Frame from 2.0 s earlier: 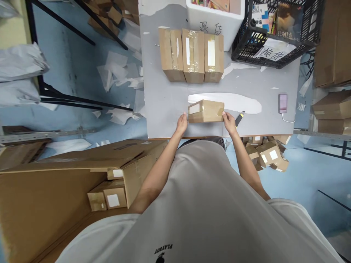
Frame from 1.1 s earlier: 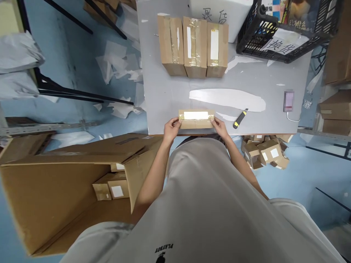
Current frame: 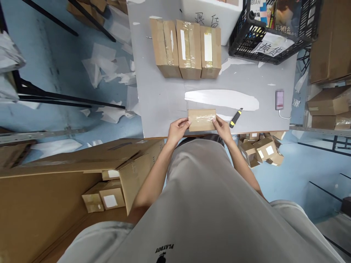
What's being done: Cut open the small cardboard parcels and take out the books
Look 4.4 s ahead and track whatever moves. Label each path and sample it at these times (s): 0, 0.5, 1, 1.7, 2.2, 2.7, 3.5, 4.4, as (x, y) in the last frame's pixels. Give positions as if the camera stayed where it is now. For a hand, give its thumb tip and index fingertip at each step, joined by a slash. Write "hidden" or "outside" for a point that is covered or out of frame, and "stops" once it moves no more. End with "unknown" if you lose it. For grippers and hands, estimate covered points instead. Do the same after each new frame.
small taped cardboard parcel: (202, 120) (198, 120) (196, 108) (198, 117) (199, 114) (195, 113) (190, 114) (194, 121)
left hand: (192, 121)/(190, 120) (189, 121)/(185, 118) (191, 120)/(190, 114) (189, 99)/(192, 104) (188, 115)/(184, 112) (184, 115)/(180, 111) (178, 120)/(175, 115) (163, 60)/(156, 57)
right hand: (212, 118)/(209, 113) (208, 119)/(205, 114) (207, 121)/(205, 114) (210, 103)/(205, 108) (212, 119)/(210, 112) (211, 111)/(208, 110) (209, 114)/(207, 112) (213, 72)/(219, 69)

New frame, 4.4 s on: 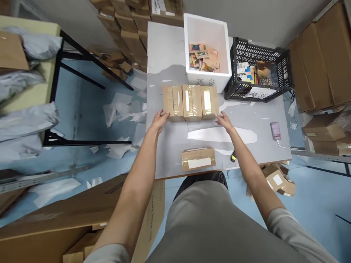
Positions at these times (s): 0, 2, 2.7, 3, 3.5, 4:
small taped cardboard parcel: (199, 159) (222, 154) stops
black and yellow utility knife: (234, 156) (239, 150) (221, 158) (220, 159) (215, 161) (244, 156)
row of three taped cardboard parcels: (191, 102) (207, 102) stops
left hand: (172, 111)/(167, 108) (216, 161)/(206, 144) (215, 162)/(213, 148) (215, 162)/(214, 148) (215, 162)/(214, 148) (214, 161)/(211, 147)
right hand: (214, 115)/(219, 111) (236, 147)/(237, 151) (219, 158)/(223, 154) (218, 158)/(223, 155) (216, 159)/(221, 155) (235, 153)/(236, 153)

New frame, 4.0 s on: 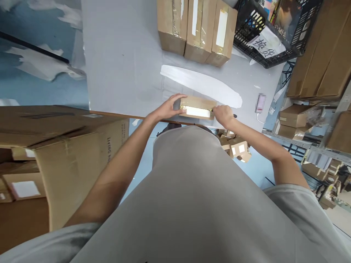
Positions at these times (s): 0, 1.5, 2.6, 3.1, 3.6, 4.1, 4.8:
small taped cardboard parcel: (197, 108) (182, 105) (184, 101) (184, 97) stops
black and yellow utility knife: (222, 113) (207, 109) (203, 99) (191, 105) (176, 103) stops
left hand: (187, 112)/(187, 97) (174, 100)/(169, 91) (173, 101)/(172, 100) (172, 85)/(172, 84) (170, 87)/(171, 87) stops
right hand: (214, 111)/(214, 113) (205, 108)/(203, 113) (194, 97)/(197, 102) (186, 106)/(188, 104) (169, 103)/(170, 108) (169, 103)/(169, 106) (171, 105)/(169, 102)

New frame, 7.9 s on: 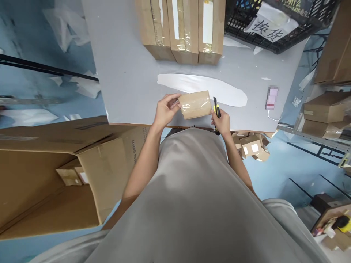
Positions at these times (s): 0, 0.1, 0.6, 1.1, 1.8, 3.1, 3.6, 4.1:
small taped cardboard parcel: (195, 104) (195, 105) (196, 103) (194, 102) (195, 102) (182, 106) (190, 107) (195, 107)
black and yellow utility knife: (217, 110) (217, 112) (217, 111) (213, 109) (212, 109) hidden (214, 107) (199, 107)
left hand: (184, 103)/(181, 96) (185, 102)/(183, 95) (211, 108)/(211, 103) (210, 108)/(211, 101) (210, 106)/(214, 101) (174, 112)/(177, 102) (178, 110)/(174, 101) (183, 111)/(179, 101)
right hand: (210, 109)/(213, 116) (211, 110)/(212, 117) (215, 113)/(212, 110) (210, 112)/(212, 104) (211, 110)/(214, 107) unknown

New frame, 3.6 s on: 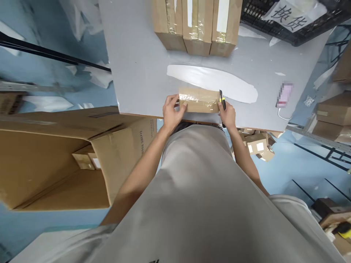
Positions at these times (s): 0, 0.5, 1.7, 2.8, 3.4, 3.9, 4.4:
small taped cardboard parcel: (199, 101) (204, 101) (202, 100) (203, 102) (199, 101) (192, 101) (209, 103)
black and yellow utility knife: (223, 102) (208, 101) (194, 100) (236, 106) (232, 104) (218, 102) (228, 102)
left hand: (186, 103)/(183, 93) (191, 104)/(188, 94) (192, 106)/(191, 93) (190, 104)/(186, 93) (186, 103)/(180, 93) (175, 95)/(169, 88) (197, 98)/(198, 95)
right hand: (219, 101)/(217, 107) (207, 102)/(208, 102) (197, 102)/(196, 101) (232, 107)/(227, 106) (229, 103)/(227, 103) (210, 102)/(215, 108) (223, 100)/(225, 103)

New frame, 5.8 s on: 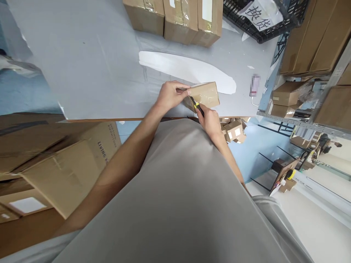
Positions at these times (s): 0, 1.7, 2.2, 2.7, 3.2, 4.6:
black and yellow utility knife: (197, 107) (198, 116) (223, 102) (218, 102) (219, 101) (221, 110)
left hand: (193, 92)/(191, 88) (190, 92)/(189, 91) (206, 97)/(199, 83) (214, 109)/(216, 95) stops
right hand: (197, 108)/(195, 109) (204, 120)/(199, 121) (223, 104)/(219, 104) (220, 104)/(215, 101) (220, 103)/(216, 101) (222, 115)/(220, 114)

